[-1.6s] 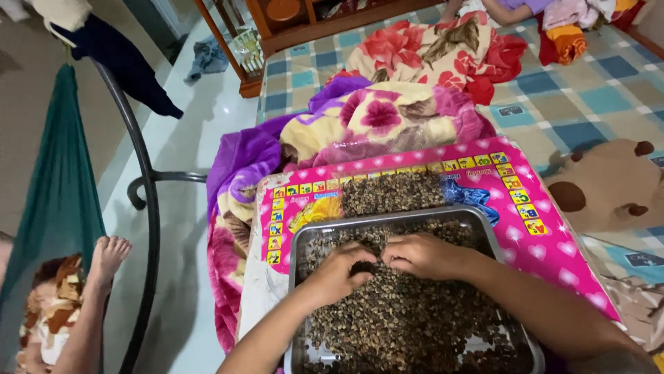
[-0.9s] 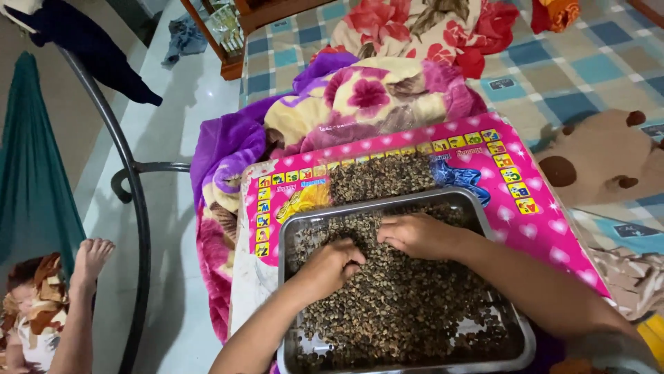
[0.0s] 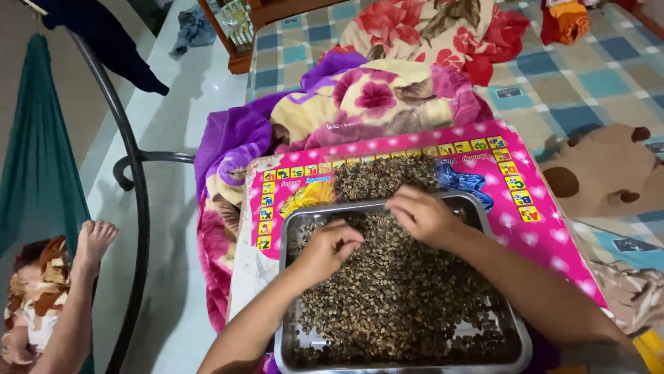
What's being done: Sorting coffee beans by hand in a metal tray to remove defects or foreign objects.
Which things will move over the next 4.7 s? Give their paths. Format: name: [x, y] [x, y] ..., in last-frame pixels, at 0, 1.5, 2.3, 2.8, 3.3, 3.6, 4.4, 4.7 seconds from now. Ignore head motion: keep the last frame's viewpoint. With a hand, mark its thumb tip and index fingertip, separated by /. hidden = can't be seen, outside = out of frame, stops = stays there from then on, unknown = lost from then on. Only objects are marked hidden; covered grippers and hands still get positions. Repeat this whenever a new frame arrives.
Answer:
left hand: [356, 244]/[361, 243] [348, 245]/[361, 243] [364, 265]/[367, 251] [361, 258]/[362, 258] [362, 256]/[363, 259] [363, 256]/[362, 259] [367, 253]/[368, 253] [356, 211]/[364, 212]
right hand: [395, 210]/[388, 206] [404, 183]/[400, 178] [398, 244]/[391, 240] [391, 265]/[383, 250] [393, 250]/[393, 252] [391, 248]/[397, 249] [408, 208]/[401, 196] [398, 246]/[391, 232]

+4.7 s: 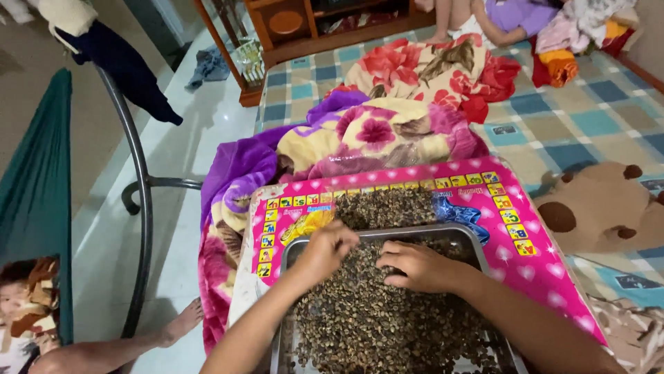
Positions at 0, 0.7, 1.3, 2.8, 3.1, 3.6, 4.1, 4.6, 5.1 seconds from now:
left hand: [347, 246]/[355, 248] [359, 290]/[363, 282] [361, 310]/[365, 293] [365, 319]/[365, 305] [358, 307]/[360, 312] [356, 289]/[361, 293] [349, 290]/[365, 285] [351, 287]/[360, 284] [342, 227]/[354, 222]
right hand: [389, 282]/[382, 268] [392, 280]/[389, 282] [391, 288]/[389, 290] [388, 280]/[382, 279] [389, 276]/[382, 277] [393, 254]/[381, 245] [395, 305]/[389, 299] [388, 285]/[383, 285] [385, 277]/[382, 282]

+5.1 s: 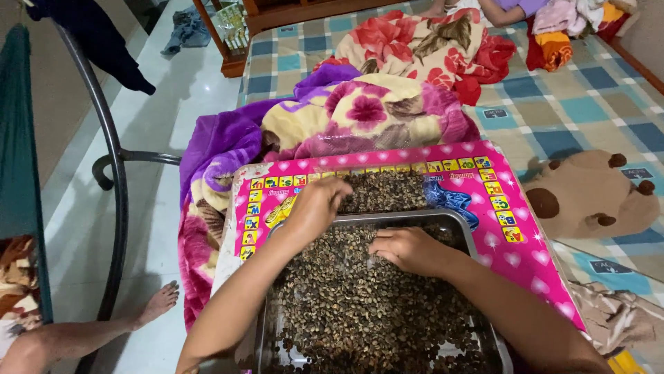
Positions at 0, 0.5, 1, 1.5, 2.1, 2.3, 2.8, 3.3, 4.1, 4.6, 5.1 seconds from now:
heap of unsorted coffee beans: [371, 297] [371, 297] [371, 297] [377, 303] [369, 299] [366, 296] [366, 290] [371, 284] stops
left hand: [338, 198]/[351, 194] [345, 243]/[347, 243] [348, 273]/[346, 272] [354, 310]/[371, 307] [300, 356]/[305, 276] [325, 371]/[328, 283] [331, 279]/[336, 251] [306, 364]/[309, 307] [349, 258]/[353, 259] [346, 283]/[351, 282] [351, 309]/[354, 302]
right hand: [379, 250]/[374, 255] [395, 191]/[377, 177] [379, 275]/[367, 264] [378, 258]/[377, 257] [440, 317]/[426, 248] [440, 353]/[420, 277] [393, 272]/[378, 242] [470, 363]/[448, 310] [378, 274]/[368, 269] [374, 261]/[366, 258] [382, 292]/[367, 297]

